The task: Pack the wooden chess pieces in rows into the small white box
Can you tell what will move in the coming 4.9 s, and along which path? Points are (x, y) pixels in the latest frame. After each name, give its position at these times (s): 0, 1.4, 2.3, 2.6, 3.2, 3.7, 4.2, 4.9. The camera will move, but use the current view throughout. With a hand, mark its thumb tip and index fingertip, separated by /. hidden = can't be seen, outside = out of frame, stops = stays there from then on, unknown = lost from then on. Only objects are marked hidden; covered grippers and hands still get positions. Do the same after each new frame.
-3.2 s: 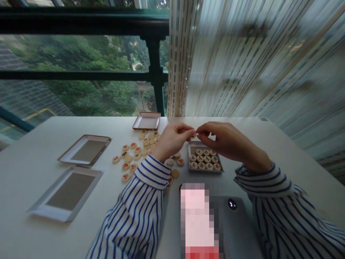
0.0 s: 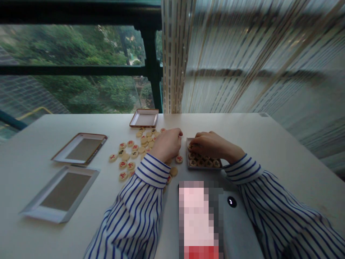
round wooden chess piece with black character: hidden hidden hidden hidden (174, 152) (174, 152) (174, 152) (167, 145)
left hand: (181, 137)/(182, 136) (176, 134)/(177, 133) (134, 112)/(137, 110) (119, 122)/(123, 120) (124, 135)/(125, 130) (122, 141)/(124, 133) (142, 148)/(145, 139) (159, 153)/(157, 145)
right hand: (192, 149)/(194, 147) (195, 147)/(195, 149) (190, 141)/(188, 141) (189, 144)/(186, 142) (186, 149)/(183, 148) (182, 153)/(178, 150) (177, 155)/(178, 155) (169, 144)/(167, 145)

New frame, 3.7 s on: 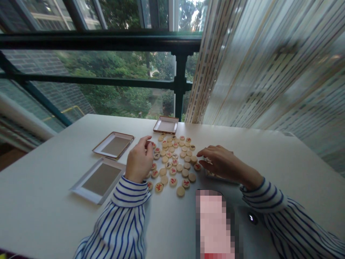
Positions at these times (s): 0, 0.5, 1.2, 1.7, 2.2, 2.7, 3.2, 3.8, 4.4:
round wooden chess piece with black character: (194, 160) (194, 159) (190, 152) (184, 156) (183, 155) (182, 153) (182, 152) (195, 151) (193, 151)
left hand: (152, 144)/(152, 137) (167, 152)/(169, 144) (182, 158)/(180, 150) (186, 162)/(185, 153) (186, 161)/(184, 152) (182, 156)/(180, 150) (180, 154)/(178, 149) (163, 145)/(162, 142) (159, 140)/(159, 138)
right hand: (202, 162)/(197, 158) (196, 162)/(196, 163) (192, 151)/(189, 152) (186, 155)/(182, 157) (185, 154)/(184, 154) (184, 158)/(180, 154) (184, 158)/(178, 153) (196, 154)/(195, 150) (194, 150)/(195, 147)

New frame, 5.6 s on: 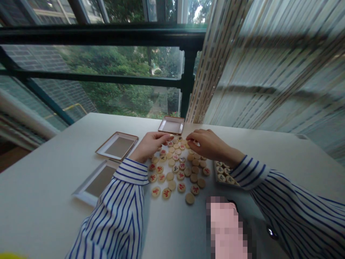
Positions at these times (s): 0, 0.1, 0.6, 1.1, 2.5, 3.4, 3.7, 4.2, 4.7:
round wooden chess piece with black character: hidden hidden hidden hidden hidden hidden hidden (186, 144) (183, 136)
left hand: (172, 136)/(173, 138) (172, 135)/(173, 138) (169, 133)/(169, 139) (157, 132)/(158, 134) (160, 134)/(161, 132) (166, 138)/(167, 136) (167, 139)/(168, 136) (169, 140)/(170, 137) (175, 141)/(175, 137)
right hand: (189, 143)/(188, 142) (186, 142)/(184, 140) (169, 138)/(168, 135) (166, 143)/(166, 143) (184, 131)/(181, 132) (189, 139)/(187, 139) (191, 141)/(189, 142) (189, 146)/(189, 146) (184, 137)/(184, 136)

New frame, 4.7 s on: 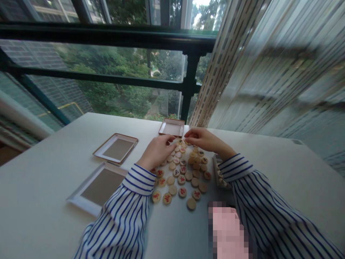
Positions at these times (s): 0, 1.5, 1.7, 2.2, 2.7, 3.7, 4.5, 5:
round wooden chess piece with black character: (184, 140) (180, 137) (180, 137) (185, 146) (186, 154) hidden hidden hidden
round wooden chess piece: hidden hidden hidden hidden hidden (170, 153) (167, 137) (170, 140)
left hand: (176, 144)/(176, 140) (182, 142)/(179, 135) (181, 140)/(178, 136) (172, 144)/(172, 143) (166, 157)/(167, 158) (171, 156)/(171, 154) (167, 139)/(167, 138) (170, 141)/(170, 138)
right hand: (185, 140)/(185, 139) (184, 138)/(180, 136) (183, 141)/(178, 135) (186, 150)/(184, 146) (188, 158)/(188, 155) (186, 153)/(187, 151) (178, 146)/(176, 142) (170, 146)/(168, 139)

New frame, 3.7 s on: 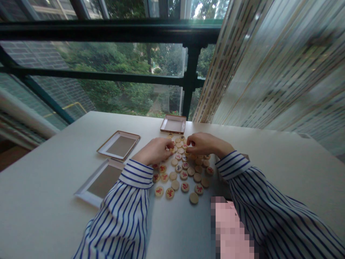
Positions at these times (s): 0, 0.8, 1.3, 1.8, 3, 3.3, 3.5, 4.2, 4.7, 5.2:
round wooden chess piece: (172, 150) (169, 134) (172, 136) (170, 144) (172, 153) hidden hidden hidden hidden hidden
round wooden chess piece: hidden hidden hidden hidden hidden hidden hidden (173, 146) (172, 137) (173, 136)
left hand: (173, 152)/(173, 151) (169, 135)/(169, 134) (172, 137)/(172, 134) (166, 136)/(164, 134) (164, 146)/(161, 145) (163, 145)/(162, 144) (164, 144)/(163, 143) (164, 143)/(166, 142) (171, 142)/(173, 136) (175, 140)/(175, 137)
right hand: (188, 149)/(189, 147) (180, 142)/(178, 138) (172, 142)/(170, 135) (171, 149)/(169, 143) (172, 157)/(172, 155) (178, 150)/(174, 148) (179, 150)/(175, 148) (174, 148)/(172, 148) (175, 137)/(172, 138) (176, 135)/(174, 137)

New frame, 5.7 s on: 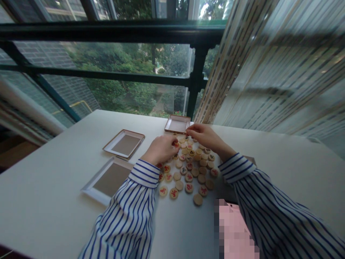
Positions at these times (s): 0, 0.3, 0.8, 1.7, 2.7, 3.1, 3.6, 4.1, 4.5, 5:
round wooden chess piece with red character: hidden hidden hidden (200, 147) (191, 139) (191, 140) (197, 143) (198, 144) hidden hidden
left hand: (179, 147)/(178, 145) (178, 150)/(176, 149) (179, 149)/(174, 151) (181, 143)/(179, 144) (192, 143)/(192, 136) (191, 143)/(190, 138) (184, 145)/(182, 140) (185, 154)/(186, 149) (183, 149)/(183, 147) (187, 151)/(183, 153)
right hand: (187, 132)/(186, 135) (188, 134)/(186, 135) (203, 142)/(201, 142) (204, 149)/(199, 145) (194, 139)/(189, 140) (193, 140)/(190, 141) (199, 145)/(199, 147) (200, 146)/(200, 148) (201, 146)/(201, 146) (199, 144)/(197, 140)

